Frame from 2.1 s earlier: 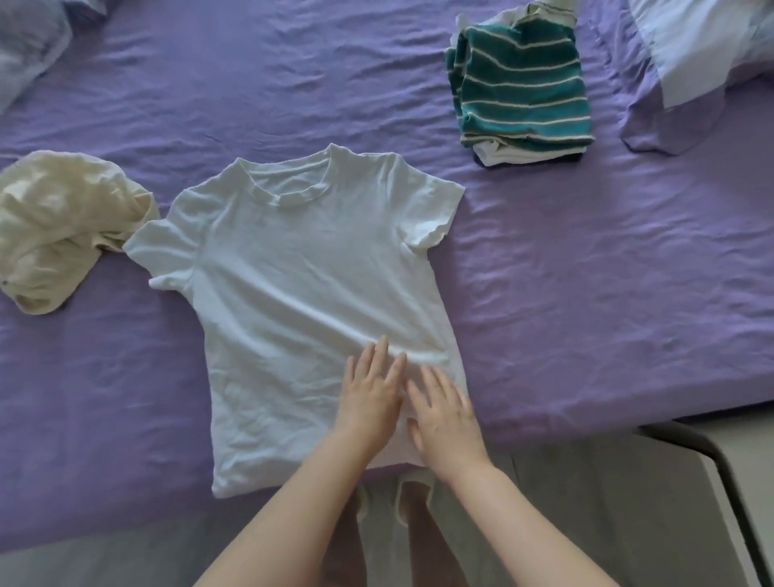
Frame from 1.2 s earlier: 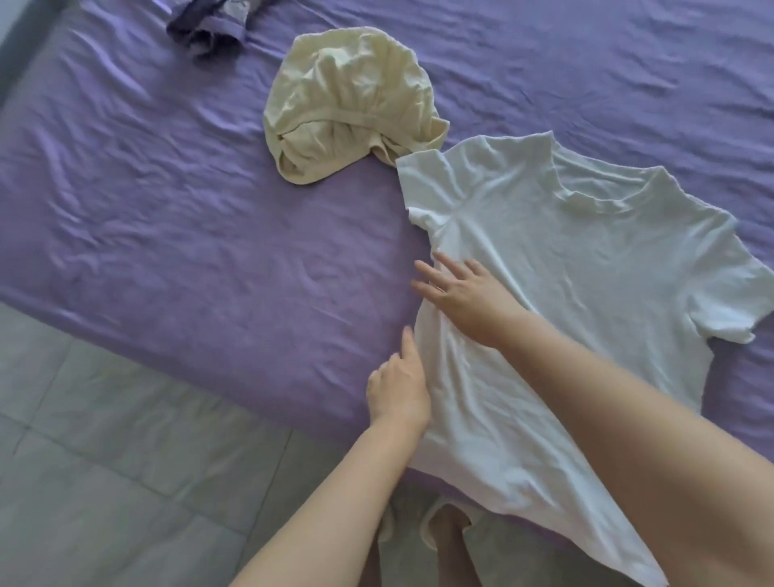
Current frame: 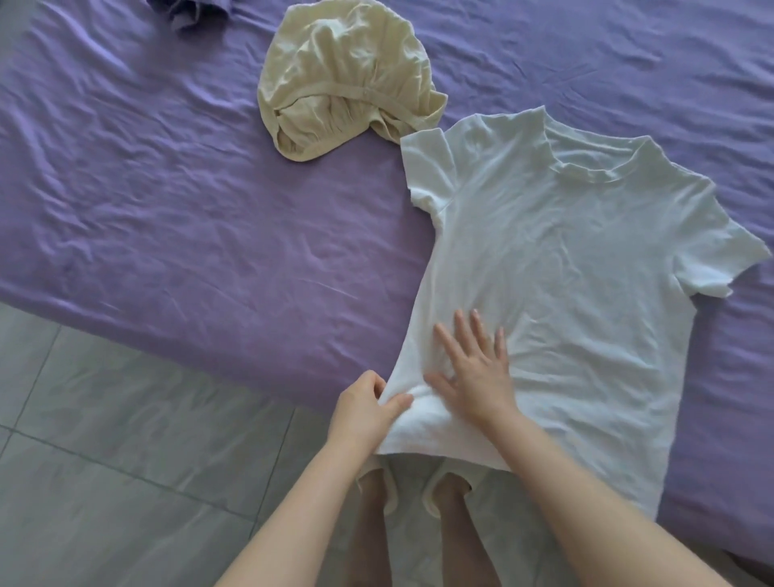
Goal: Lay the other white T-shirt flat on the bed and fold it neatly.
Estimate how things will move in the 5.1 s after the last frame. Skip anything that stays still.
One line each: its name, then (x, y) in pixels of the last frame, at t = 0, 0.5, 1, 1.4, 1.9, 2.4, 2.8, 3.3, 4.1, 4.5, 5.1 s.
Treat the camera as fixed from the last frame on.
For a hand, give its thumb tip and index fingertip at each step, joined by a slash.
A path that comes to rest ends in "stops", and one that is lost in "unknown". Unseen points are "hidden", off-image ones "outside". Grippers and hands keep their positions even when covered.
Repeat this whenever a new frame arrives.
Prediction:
white T-shirt: (556, 297) (560, 306) (568, 299) (556, 294) (560, 298) (556, 306) (554, 296) (568, 280) (568, 269) (616, 274) (567, 294)
left hand: (409, 391)/(383, 398) (401, 393)/(398, 393) (461, 347)/(443, 310) (465, 402)/(479, 389) (444, 411)/(452, 414) (499, 422)/(497, 410) (544, 326)/(561, 306) (554, 285)/(595, 204) (720, 264)/(716, 256) (703, 177)/(671, 200) (644, 217)/(661, 197)
right hand: (427, 372)/(436, 322) (415, 450)/(436, 417) (490, 411)/(483, 404) (510, 449)/(512, 434) (568, 479)/(556, 454) (551, 445)/(537, 419) (568, 361)/(564, 328) (602, 295)/(646, 233) (748, 231)/(742, 211) (674, 242)/(689, 200) (630, 314)/(646, 278)

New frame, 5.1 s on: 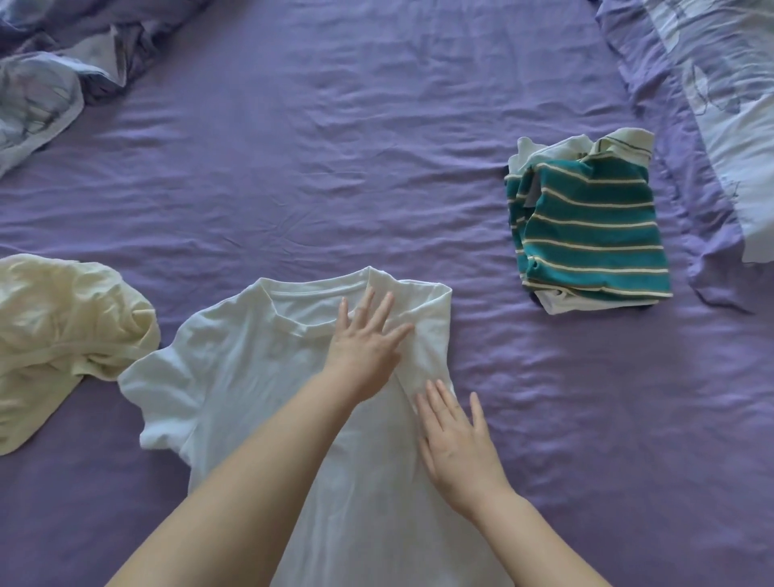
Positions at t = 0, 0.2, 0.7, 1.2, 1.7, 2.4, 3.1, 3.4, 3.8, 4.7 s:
white T-shirt: (351, 472) (330, 466) (335, 466) (310, 479) (325, 484) (332, 478) (343, 489) (345, 487) (342, 488) (334, 492)
left hand: (401, 345)/(411, 315) (345, 358)/(346, 316) (168, 365)/(167, 334) (192, 342)/(181, 352) (215, 370)/(241, 359) (250, 439)/(238, 353) outside outside outside (211, 570)/(234, 545)
right hand: (427, 455)/(429, 406) (392, 455)/(399, 407) (198, 476)/(206, 427) (242, 400)/(242, 371) (249, 424)/(231, 383) (292, 425)/(304, 372) outside outside outside (448, 505)/(431, 509)

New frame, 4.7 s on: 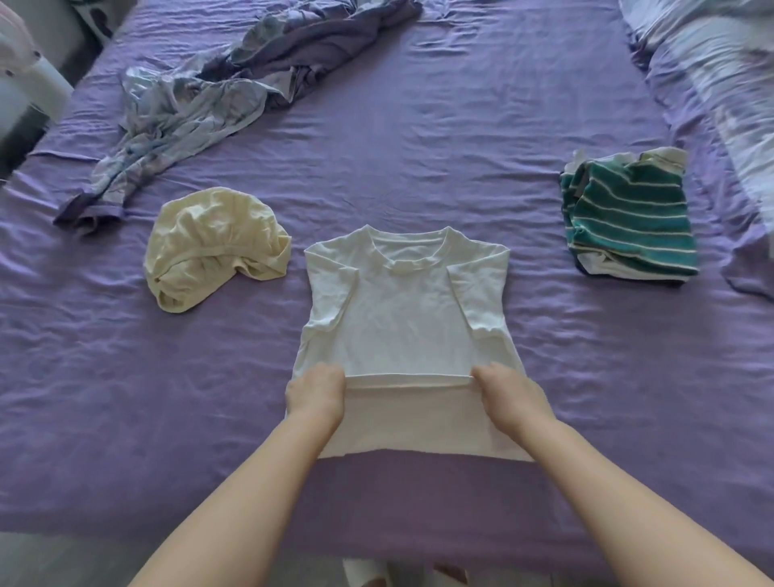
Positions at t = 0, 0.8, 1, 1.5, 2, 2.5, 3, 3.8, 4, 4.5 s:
white T-shirt: (409, 357) (410, 304) (408, 297) (406, 297) (409, 294) (406, 297) (400, 295) (408, 288) (405, 291) (416, 293)
left hand: (316, 391)/(329, 386) (333, 233)/(345, 235) (332, 226)/(342, 227) (373, 238)/(373, 234) (364, 225)/(359, 227) (381, 279)/(375, 258) (431, 310)/(427, 290) (493, 321)/(489, 291) (486, 325)/(484, 293) (370, 339)/(368, 312)
right hand: (495, 383)/(481, 385) (478, 244)/(477, 242) (481, 231)/(480, 229) (436, 241)/(437, 237) (453, 230)/(454, 232) (428, 263)/(436, 256) (451, 296)/(459, 287) (522, 330)/(524, 300) (511, 342)/(513, 312) (436, 358)/(426, 329)

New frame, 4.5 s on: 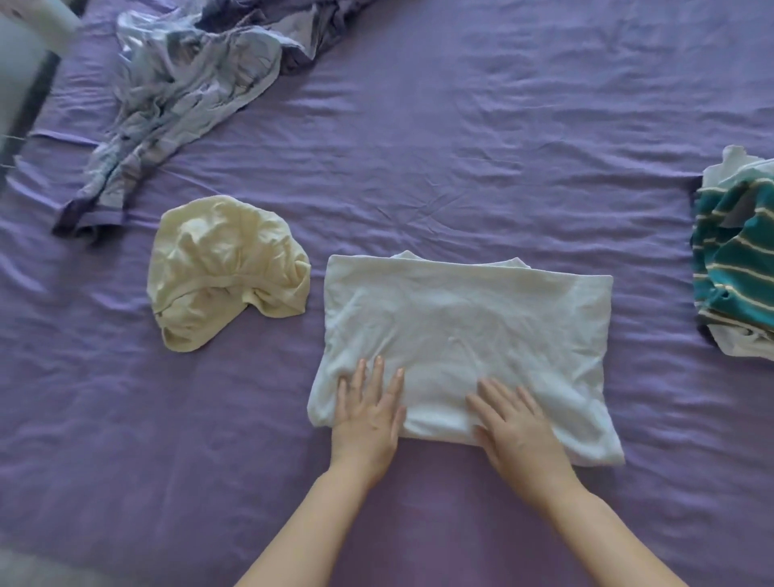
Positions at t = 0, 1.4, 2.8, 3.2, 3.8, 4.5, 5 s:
white T-shirt: (466, 353) (420, 364) (552, 360) (547, 356) (714, 291) outside outside
left hand: (404, 411)/(402, 372) (342, 366)/(337, 366) (511, 352)/(495, 305) (505, 344)/(454, 291) (636, 261)/(640, 220) outside outside
right hand: (486, 445)/(476, 406) (342, 291)/(311, 284) (564, 368)/(594, 312) (563, 350)/(613, 304) (748, 276)/(746, 244) outside outside

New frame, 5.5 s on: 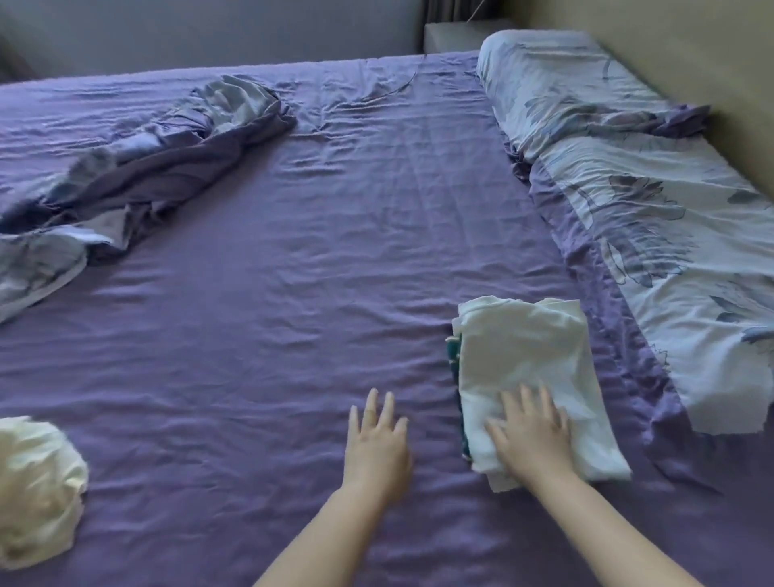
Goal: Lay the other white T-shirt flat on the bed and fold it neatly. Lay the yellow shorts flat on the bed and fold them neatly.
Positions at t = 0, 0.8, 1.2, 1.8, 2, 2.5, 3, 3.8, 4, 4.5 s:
white T-shirt: (535, 381) hidden hidden (526, 404) stops
yellow shorts: (36, 490) (36, 490) outside outside outside outside hidden hidden hidden hidden
left hand: (414, 442)/(407, 410) outside outside outside outside unknown
right hand: (486, 418)/(502, 387) (13, 560)/(42, 501) outside/(22, 498) outside outside unknown

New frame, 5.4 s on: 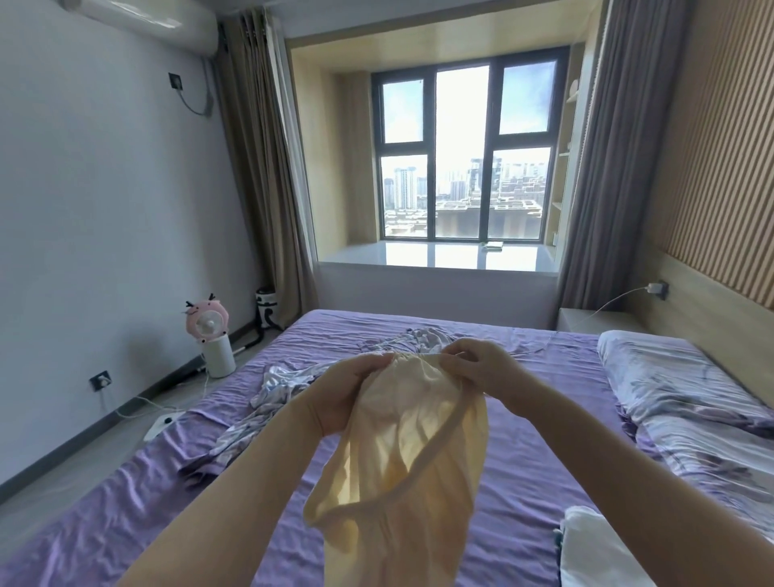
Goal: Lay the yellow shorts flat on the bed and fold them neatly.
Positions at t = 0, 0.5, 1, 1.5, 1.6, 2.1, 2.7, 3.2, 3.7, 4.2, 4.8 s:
yellow shorts: (405, 472) (413, 472) (414, 460) (399, 475) (396, 474) (390, 474) (419, 476) (476, 443) (465, 491) (421, 487) (451, 483)
left hand: (397, 359)/(416, 373) (403, 396)/(406, 386) (379, 378)/(386, 322) (387, 365)/(392, 377) (396, 357)/(401, 377) (361, 376)/(355, 372) (408, 376)/(405, 376) (463, 483)/(465, 432) (436, 369)/(458, 342) (388, 365)/(350, 376) (355, 368)/(339, 391)
right hand: (439, 358)/(437, 363) (431, 362)/(425, 362) (418, 428)/(375, 405) (444, 375)/(448, 370) (446, 385)/(437, 383) (408, 409)/(412, 411) (429, 425)/(444, 424) (456, 327)/(459, 316) (512, 396)/(506, 373) (444, 422)/(462, 429) (523, 436)/(526, 433)

